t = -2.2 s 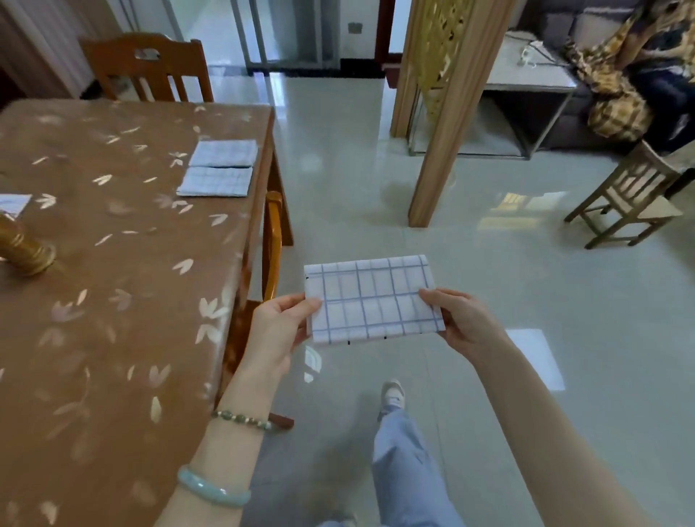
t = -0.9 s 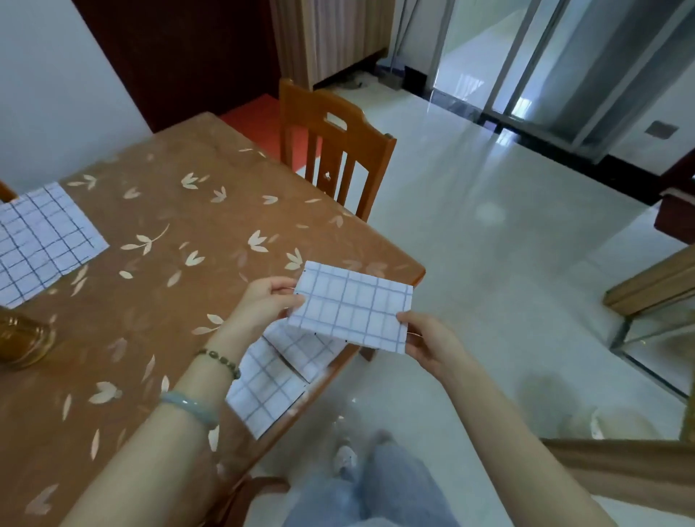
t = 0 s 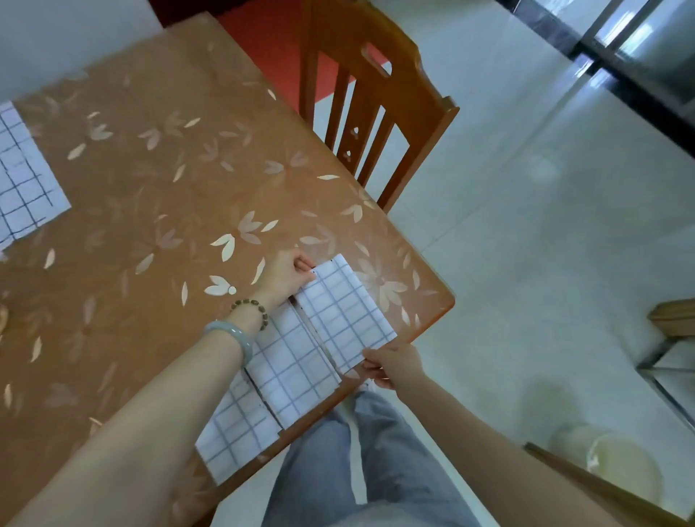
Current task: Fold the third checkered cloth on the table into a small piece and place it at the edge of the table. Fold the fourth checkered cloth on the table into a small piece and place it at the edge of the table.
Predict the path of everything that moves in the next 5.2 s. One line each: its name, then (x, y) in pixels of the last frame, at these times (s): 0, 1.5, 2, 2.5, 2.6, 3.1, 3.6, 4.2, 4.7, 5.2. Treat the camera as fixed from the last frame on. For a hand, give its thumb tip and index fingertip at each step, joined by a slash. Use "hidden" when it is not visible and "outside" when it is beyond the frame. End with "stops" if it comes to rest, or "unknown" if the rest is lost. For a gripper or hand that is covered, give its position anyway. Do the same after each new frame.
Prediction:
white checkered cloth: (343, 312) (316, 302) stops
left hand: (312, 277)/(312, 269) (693, 169)/(645, 51) outside outside outside outside outside outside outside outside
right hand: (363, 356)/(375, 362) outside outside outside outside outside outside outside outside outside

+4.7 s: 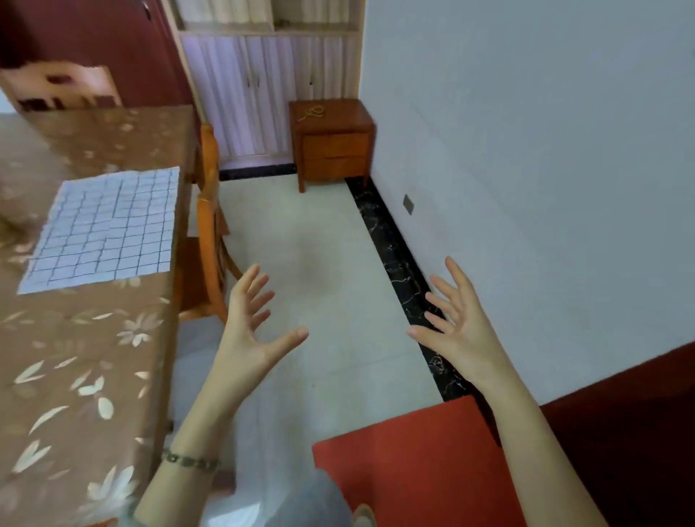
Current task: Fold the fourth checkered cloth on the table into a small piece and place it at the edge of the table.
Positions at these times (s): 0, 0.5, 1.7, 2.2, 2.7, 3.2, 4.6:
white checkered cloth: (109, 227) (109, 227) (109, 227) (109, 227) (109, 227) (125, 229) (118, 203)
left hand: (311, 326)/(260, 262) (261, 214)/(223, 178) (132, 129)/(84, 126) (91, 179)/(42, 184) (44, 259)/(13, 277) (39, 273)/(35, 277) (93, 209)/(95, 230)
right hand: (406, 330)/(444, 256) (320, 202)/(334, 160) (152, 112)/(119, 90) (109, 140)/(70, 123) (74, 178)/(52, 179) (73, 189)/(66, 190) (122, 157)/(109, 165)

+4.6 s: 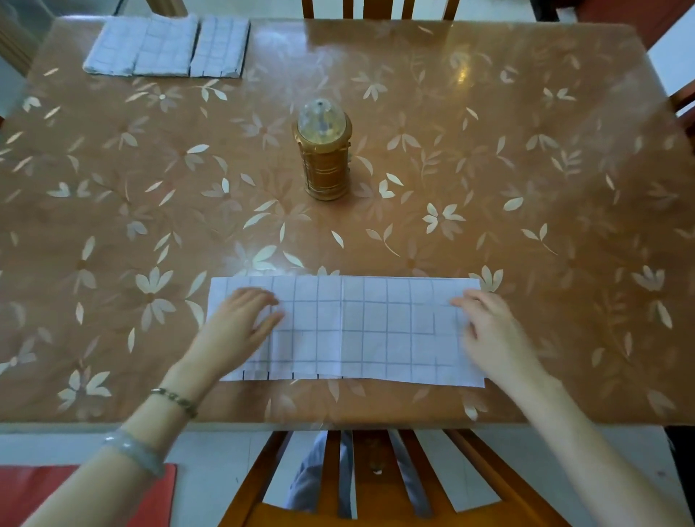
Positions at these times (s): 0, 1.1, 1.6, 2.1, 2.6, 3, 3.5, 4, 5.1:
white checkered cloth: (347, 328) (350, 330) (345, 329) (343, 329) (360, 326) (408, 309) (411, 325) stops
left hand: (287, 313)/(279, 308) (262, 308)/(240, 276) (244, 305)/(203, 298) (220, 327)/(215, 321) (303, 307)/(313, 291) (452, 311)/(468, 308) (473, 346)/(460, 311) (383, 332)/(367, 284) (375, 335)/(360, 288)
right hand: (472, 325)/(453, 300) (447, 298)/(458, 270) (349, 316)/(343, 291) (346, 347)/(347, 286) (345, 348)/(348, 284) (482, 290)/(468, 290) (467, 320)/(468, 329) (475, 322)/(477, 316) (462, 292)/(462, 270)

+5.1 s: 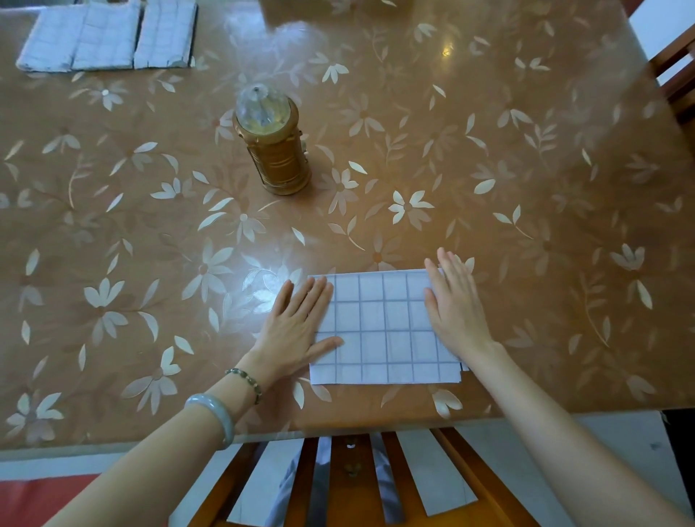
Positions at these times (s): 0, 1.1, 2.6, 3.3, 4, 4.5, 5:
white checkered cloth: (383, 327) (383, 327) (347, 327) (356, 320) (364, 330) (361, 331) (355, 331)
left hand: (340, 336)/(324, 286) (321, 365)/(308, 291) (299, 334)/(292, 338) (363, 320)/(356, 309) (354, 322)/(342, 301) (350, 335)/(332, 301) (337, 318)/(332, 298)
right hand: (429, 285)/(431, 261) (415, 307)/(429, 276) (349, 362)/(347, 279) (353, 323)/(338, 298) (390, 316)/(401, 322) (394, 309)/(394, 300) (366, 319)/(369, 288)

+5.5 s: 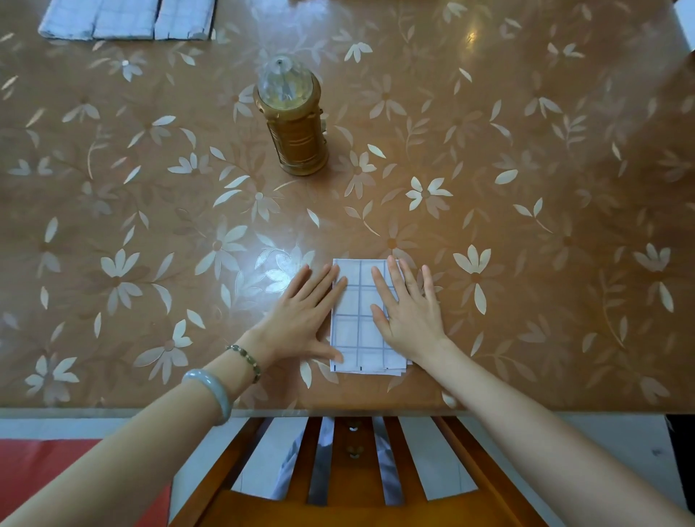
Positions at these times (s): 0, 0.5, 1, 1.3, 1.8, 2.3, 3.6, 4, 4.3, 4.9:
white checkered cloth: (365, 315) (366, 316) (368, 336) (335, 352) (51, 422) outside outside outside outside outside
left hand: (348, 358)/(337, 282) (364, 302)/(340, 272) (365, 314)/(368, 310) (332, 335)/(334, 331) (6, 471)/(27, 444) outside outside outside outside outside
right hand: (376, 303)/(381, 271) (375, 303)/(376, 269) (376, 284)/(381, 236) (359, 304)/(364, 305) (98, 384)/(110, 374) outside outside outside outside outside

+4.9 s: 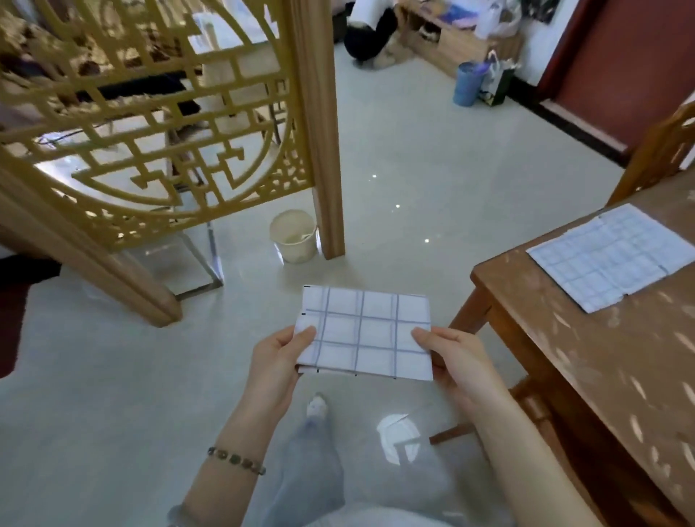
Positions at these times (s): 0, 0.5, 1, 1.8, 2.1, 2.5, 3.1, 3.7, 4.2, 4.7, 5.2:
white checkered cloth: (364, 332) (380, 213) (458, 183) (530, 273) (532, 288) (533, 284) stops
left hand: (314, 333)/(323, 330) (346, 199)/(353, 201) (430, 168)/(434, 167) (509, 246)/(501, 234) (517, 260)/(505, 248) (526, 252)/(510, 244) (595, 144)/(638, 149) (579, 192)/(632, 200) (547, 241)/(565, 266) (536, 250)/(550, 274) (567, 243)/(589, 266)
right hand: (411, 335)/(407, 338) (414, 225)/(410, 229) (488, 193)/(484, 196) (560, 289)/(556, 299) (559, 310)/(560, 316) (570, 306)/(580, 314) (587, 185)/(639, 208) (571, 200)/(603, 230) (531, 243)/(527, 277) (522, 260)/(510, 283) (537, 247)/(551, 270)

